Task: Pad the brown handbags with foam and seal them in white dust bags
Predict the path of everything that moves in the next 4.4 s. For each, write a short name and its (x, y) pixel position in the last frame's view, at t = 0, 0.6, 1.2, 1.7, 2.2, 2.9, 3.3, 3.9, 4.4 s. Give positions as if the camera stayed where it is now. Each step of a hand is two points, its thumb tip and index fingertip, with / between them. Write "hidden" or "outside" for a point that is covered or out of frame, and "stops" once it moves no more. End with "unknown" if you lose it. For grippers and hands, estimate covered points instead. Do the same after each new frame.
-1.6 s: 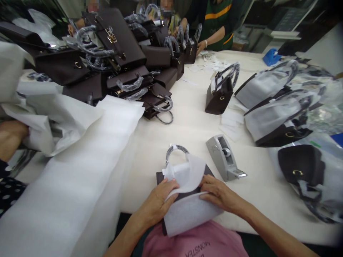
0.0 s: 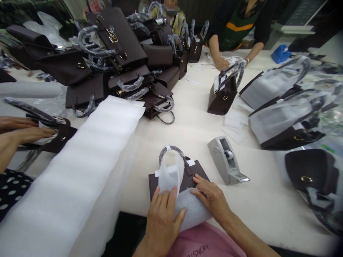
white foam wrapping sheet: (178, 194) (178, 198) (182, 194) (181, 196) (181, 197) (178, 191) (176, 191) (178, 188) (178, 186)
left hand: (182, 209)/(176, 191) (185, 182)/(184, 169) (188, 205)/(193, 187) (186, 209)/(199, 190) (206, 221)/(205, 195) (202, 213)/(203, 189) (201, 213)/(202, 191) (203, 211)/(203, 192) (205, 213)/(204, 192)
right hand: (194, 191)/(195, 193) (194, 190)/(196, 192) (200, 191)/(198, 188) (201, 186)/(201, 188) (200, 183)/(201, 180) (197, 167)/(193, 162) (165, 174)/(163, 166) (239, 150)/(234, 150) (240, 170)/(244, 174)

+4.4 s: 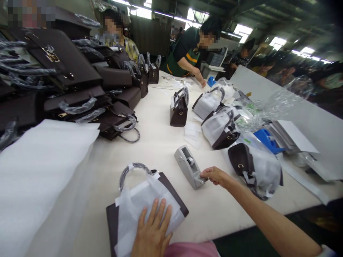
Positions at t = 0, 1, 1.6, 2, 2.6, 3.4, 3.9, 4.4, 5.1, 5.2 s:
brown handbag with wrapped handles: (145, 213) (145, 213) (145, 213) (145, 213) (145, 213) (145, 213) (145, 213) (145, 213) (151, 218) (151, 218)
white foam wrapping sheet: (146, 213) (149, 213) (145, 219) (145, 219) (144, 218) (146, 220) (148, 209) (146, 209) (143, 223) (142, 224)
piece of clear tape: (199, 176) (205, 191) (173, 212) (173, 211) (175, 216) (179, 221) hidden hidden hidden hidden
left hand: (176, 232)/(173, 209) (176, 232)/(173, 209) (174, 234)/(172, 212) (174, 236)/(173, 214) (175, 231)/(174, 206) (174, 231)/(174, 207) (171, 218)/(173, 211) (165, 225)/(174, 219) outside outside
right hand: (200, 175)/(204, 177) (205, 193)/(213, 197) (171, 209)/(178, 217) (173, 208)/(178, 216) (176, 212)/(178, 216) (181, 220)/(185, 211) unknown

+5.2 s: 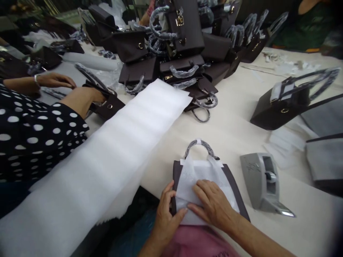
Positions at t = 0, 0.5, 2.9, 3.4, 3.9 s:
piece of clear tape: hidden hidden (286, 198) (298, 222) hidden
left hand: (183, 207)/(178, 196) (181, 192)/(184, 192) unknown
right hand: (191, 204)/(191, 189) (193, 201)/(187, 185) (294, 201)/(303, 211) (303, 225)/(308, 234) unknown

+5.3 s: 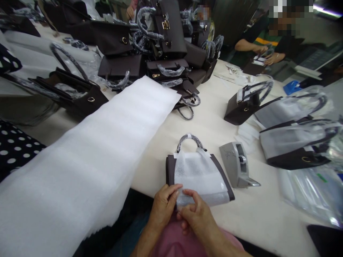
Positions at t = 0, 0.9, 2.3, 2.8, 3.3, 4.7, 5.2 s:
brown handbag with wrapped handles: (197, 178) (197, 180) (200, 179) (202, 177) (206, 167) (204, 166) (217, 169)
white foam wrapping sheet: (198, 178) (198, 180) (201, 180) (201, 177) (206, 167) (206, 163) (218, 168)
left hand: (177, 191)/(183, 186) (178, 191)/(183, 186) (182, 188)/(182, 174) (202, 189)/(203, 171) (171, 154)/(175, 151) (188, 153)/(187, 150) (187, 158)/(183, 155)
right hand: (179, 206)/(183, 193) (190, 203)/(182, 201) (222, 194)/(219, 176) (214, 190)/(212, 171) (238, 172)/(227, 159) (268, 177)/(259, 175) (262, 180)/(249, 165)

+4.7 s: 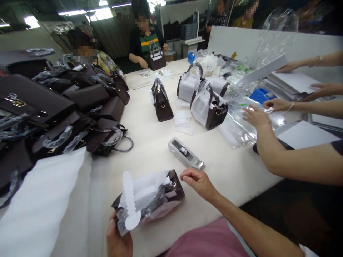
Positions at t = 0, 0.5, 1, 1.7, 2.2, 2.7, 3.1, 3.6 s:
brown handbag with wrapped handles: (149, 200) (150, 203) (153, 230) (143, 204) (150, 207) (154, 197) (151, 201) (152, 199)
white foam wrapping sheet: (149, 196) (150, 201) (152, 230) (143, 205) (150, 208) (153, 197) (150, 201) (151, 199)
left hand: (116, 215)/(118, 209) (116, 223)/(120, 214) outside/(106, 251) (101, 227)/(107, 199) (99, 234)/(115, 204) (126, 192)/(129, 189) (141, 198)/(138, 183) (144, 200)/(145, 184)
right hand: (183, 177)/(180, 177) (182, 180)/(174, 170) (190, 210)/(178, 199) (160, 161)/(158, 167) (180, 173)/(172, 171) (165, 163)/(166, 175) (152, 193)/(148, 177) (149, 208)/(146, 191)

